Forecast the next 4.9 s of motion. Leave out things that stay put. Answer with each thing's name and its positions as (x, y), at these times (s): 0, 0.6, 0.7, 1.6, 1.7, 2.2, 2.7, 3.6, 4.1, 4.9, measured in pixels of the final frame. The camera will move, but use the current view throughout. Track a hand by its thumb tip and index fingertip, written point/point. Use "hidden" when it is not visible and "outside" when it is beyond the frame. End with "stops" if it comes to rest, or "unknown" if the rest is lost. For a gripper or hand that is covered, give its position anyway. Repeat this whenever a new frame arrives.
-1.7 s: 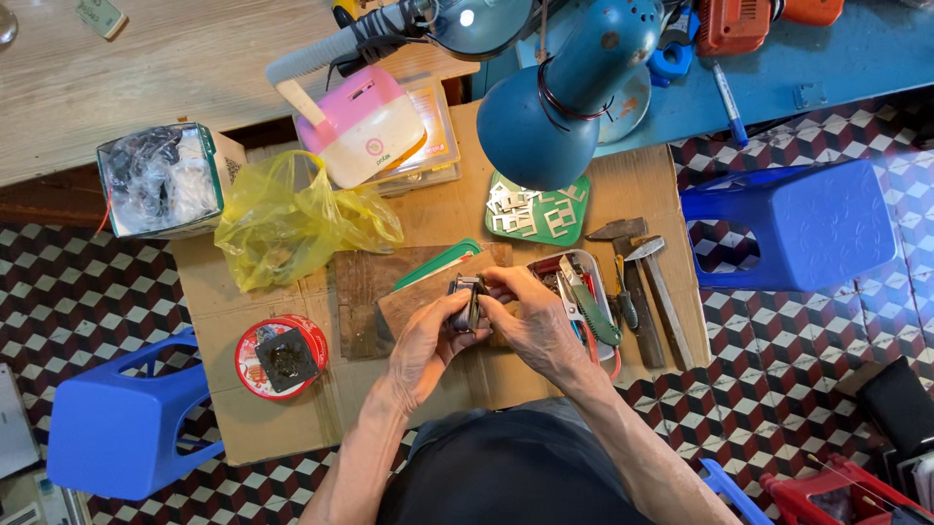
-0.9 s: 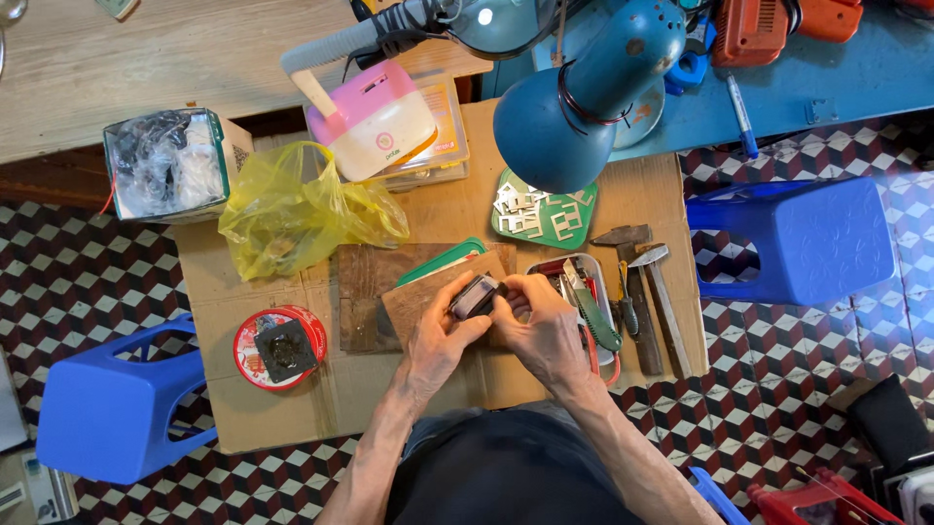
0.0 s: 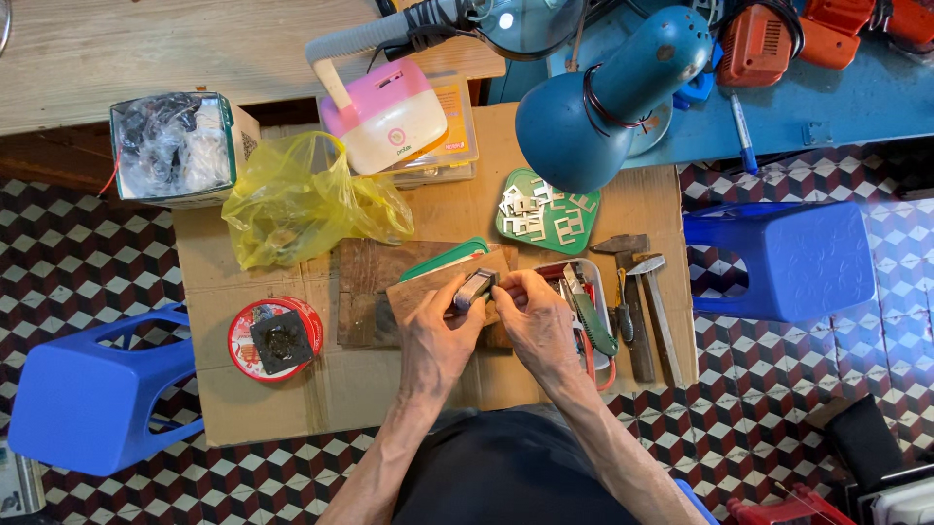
small black transformer bobbin: (474, 289) (479, 289) (479, 290) (468, 285) (469, 288) (482, 311) (487, 301) (523, 209) (509, 214) (497, 212)
left hand: (477, 302)/(463, 275) (484, 307)/(468, 273) (483, 308)/(468, 272) (455, 290)/(455, 280) (458, 291)/(457, 279) (457, 320)/(475, 302) (472, 313)/(484, 287) (508, 228)/(510, 212) (516, 234)/(502, 187) (508, 214)/(498, 183)
right hand: (496, 290)/(504, 286) (497, 290)/(503, 285) (497, 290)/(504, 285) (555, 336)/(551, 334) (553, 346)/(548, 344) (513, 321)/(510, 298) (508, 301)/(510, 280) (521, 227)/(528, 196) (514, 233)/(519, 196) (505, 232)/(504, 213)

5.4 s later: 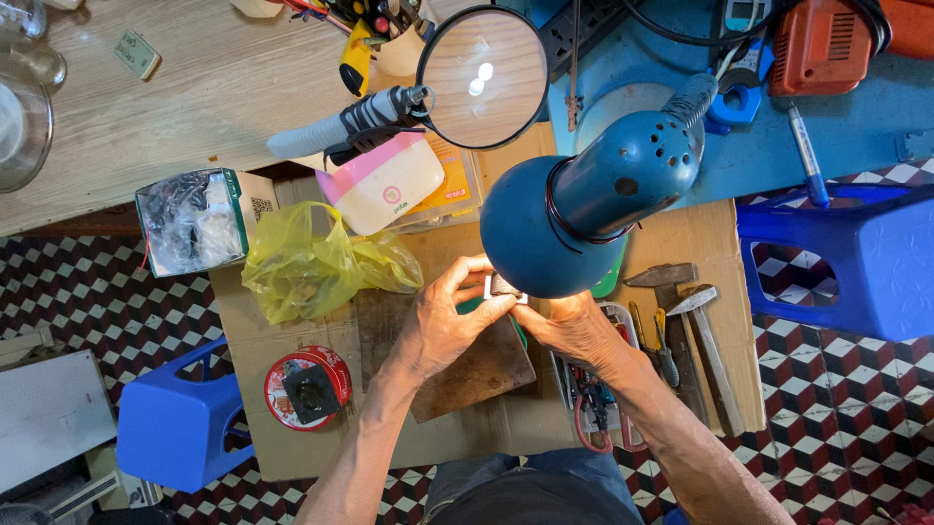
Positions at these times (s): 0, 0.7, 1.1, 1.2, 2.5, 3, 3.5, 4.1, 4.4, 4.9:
small black transformer bobbin: (505, 287) (510, 308) (507, 323) (501, 328) (451, 396) (460, 414) (471, 412) (471, 406) (480, 394) (500, 404)
left hand: (510, 299)/(500, 265) (498, 299)/(502, 296) (492, 297)/(498, 291) (477, 301)/(485, 295) (472, 382)/(437, 341) (490, 389)/(478, 351) (477, 368)/(503, 354) (476, 361)/(499, 348) (485, 347)/(494, 330) (489, 320)/(487, 303)
right hand: (513, 307)/(511, 290) (509, 321)/(505, 282) (513, 323)/(508, 297) (535, 300)/(511, 297) (497, 356)/(502, 328) (491, 379)/(513, 334) (506, 389)/(509, 353) (526, 377)/(519, 348) (553, 383)/(552, 355) (604, 404)/(598, 384)

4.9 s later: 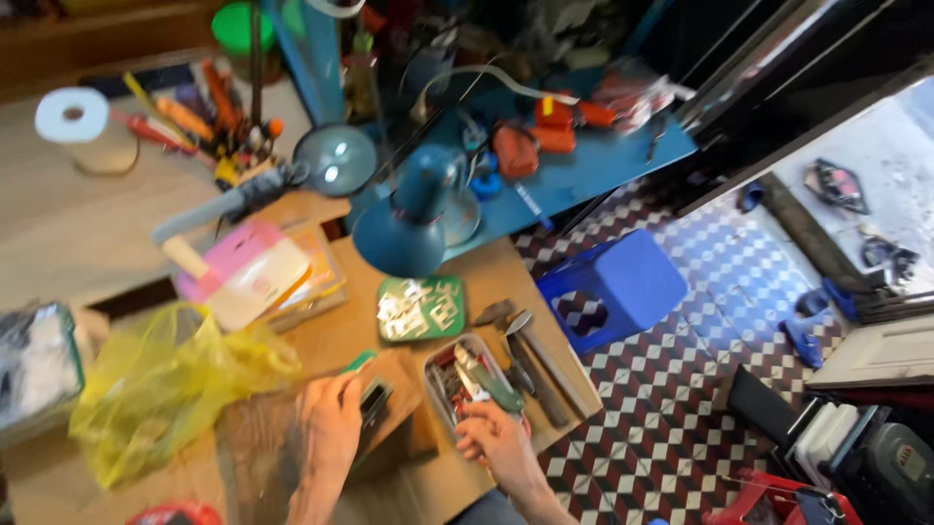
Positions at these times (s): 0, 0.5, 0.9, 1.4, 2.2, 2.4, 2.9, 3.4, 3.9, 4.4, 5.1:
small black transformer bobbin: (372, 403) (330, 443) stops
long copper loop piece: (655, 134) (655, 134) (655, 134) (655, 134) (611, 132) (620, 141) (558, 291) (468, 468) (409, 492) (411, 449) (385, 405)
left hand: (355, 383)/(350, 375) (437, 365)/(447, 354) (515, 335)/(556, 333) (489, 329)/(502, 347) (495, 330)/(509, 334) (506, 334)/(517, 336) (565, 295)/(552, 289) (441, 478)/(441, 455) (397, 507)/(391, 493) (398, 495)/(402, 470) (327, 468)/(339, 446)
right hand: (470, 422)/(462, 413) (517, 378)/(505, 362) (599, 328)/(590, 303) (644, 287)/(625, 292) (608, 130)/(610, 145) (619, 137)/(620, 152) (586, 296)/(579, 287) (520, 457)/(507, 435) (454, 484)/(428, 495) (436, 429)/(424, 431) (409, 392)/(401, 392)

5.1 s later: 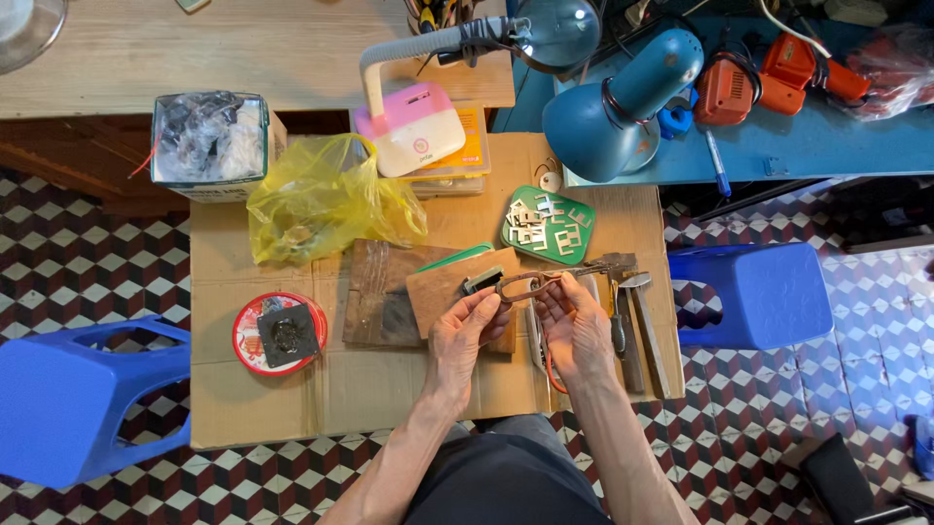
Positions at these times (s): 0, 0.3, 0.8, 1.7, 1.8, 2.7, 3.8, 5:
long copper loop piece: (549, 279) (558, 249) (571, 210) (571, 209) (566, 212) (537, 216) (539, 215) (552, 216)
left hand: (491, 302)/(498, 293) (493, 275)/(498, 271) (511, 250)/(508, 238) (516, 259)/(507, 229) (508, 262)/(500, 234) (486, 272)/(473, 242) (489, 273)/(473, 227) (497, 261)/(498, 235)
right hand: (570, 279)/(560, 277) (571, 256)/(562, 256) (572, 232)/(566, 232) (569, 234)/(563, 234) (561, 235)/(555, 237) (549, 234)/(537, 238) (551, 239)/(541, 240) (555, 243)/(542, 243)

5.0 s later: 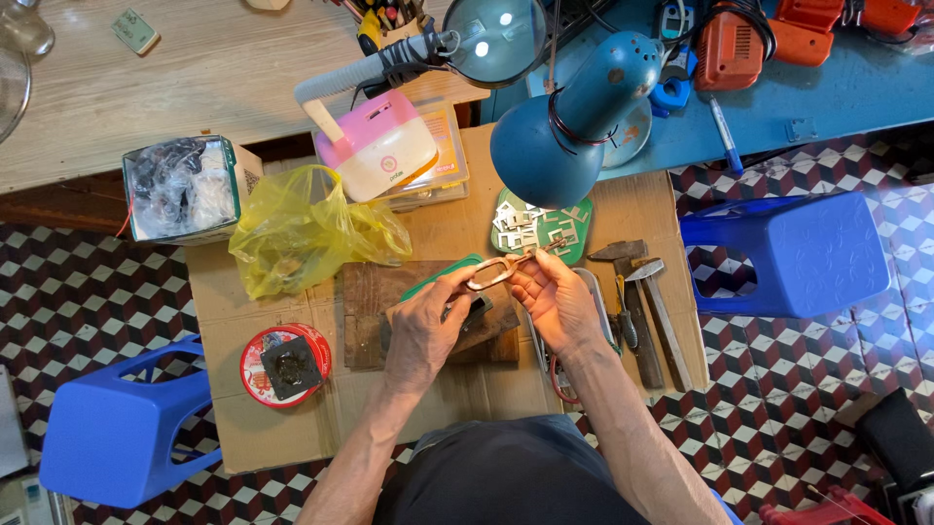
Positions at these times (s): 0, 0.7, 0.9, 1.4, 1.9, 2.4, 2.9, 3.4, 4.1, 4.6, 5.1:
long copper loop piece: (514, 262) (514, 267) (514, 267) (514, 269) (514, 268) (522, 268) (527, 260) (534, 253) (530, 284) (521, 292) (520, 300)
left hand: (473, 295)/(470, 266) (459, 278)/(472, 283) (458, 276)/(476, 287) (458, 274)/(477, 285) (458, 275)/(474, 279) (499, 271)/(512, 280) (513, 256)/(526, 270) (531, 251)/(531, 238) (533, 263)/(530, 250) (523, 266)/(525, 257) (524, 273)/(523, 258)
right hand: (543, 252)/(531, 252) (541, 248)/(532, 255) (540, 249)/(529, 257) (539, 250)/(528, 259) (538, 252)/(527, 261) (541, 255)/(530, 255) (540, 255)/(530, 255) (548, 256)/(535, 257) (562, 281)/(539, 293) (520, 297)/(519, 258) (518, 304)/(519, 267)

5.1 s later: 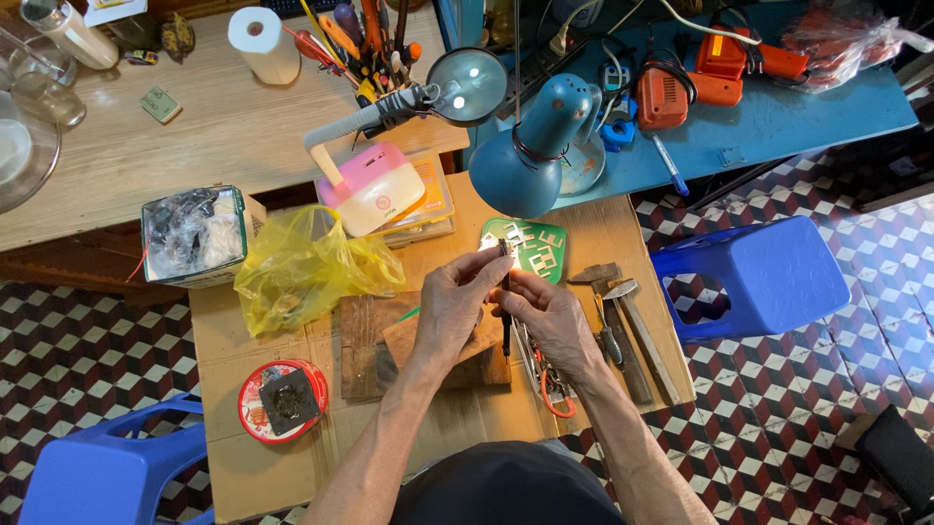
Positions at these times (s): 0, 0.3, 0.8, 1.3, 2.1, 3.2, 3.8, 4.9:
small black transformer bobbin: hidden hidden hidden hidden hidden hidden (461, 321) (516, 294)
long copper loop piece: (505, 295) (505, 297) (505, 298) (507, 297) (505, 301) (511, 289) (435, 331) (412, 393)
left hand: (505, 264)/(505, 260) (504, 265)/(504, 260) (508, 269)/(509, 262) (505, 273)/(505, 264) (508, 278)/(506, 266) (514, 295)/(514, 280) (424, 305)/(438, 297) (415, 360)/(420, 356)
right hand: (503, 297)/(503, 273) (502, 297)/(501, 274) (502, 301)/(498, 275) (508, 300)/(504, 276) (502, 302)/(498, 280) (503, 300)/(505, 272) (476, 337)/(484, 304) (524, 306)/(530, 292)

